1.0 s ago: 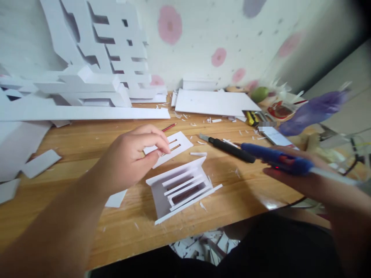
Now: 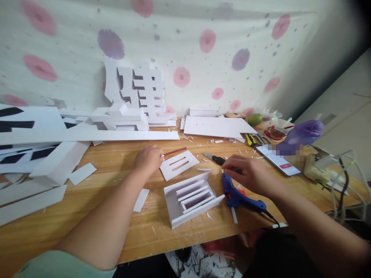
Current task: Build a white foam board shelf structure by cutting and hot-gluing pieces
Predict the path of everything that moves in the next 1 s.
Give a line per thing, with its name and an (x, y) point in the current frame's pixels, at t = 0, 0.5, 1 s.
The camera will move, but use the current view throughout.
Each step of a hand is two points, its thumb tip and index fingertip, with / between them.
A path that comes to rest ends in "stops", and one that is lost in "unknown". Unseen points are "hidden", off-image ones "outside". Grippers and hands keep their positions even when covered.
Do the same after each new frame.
red pencil: (172, 152) (202, 167) (229, 177)
left hand: (160, 154)/(161, 158) (189, 173)/(189, 177) (172, 195)/(178, 187)
right hand: (225, 169)/(222, 171) (201, 168)/(201, 166) (233, 180)/(227, 183)

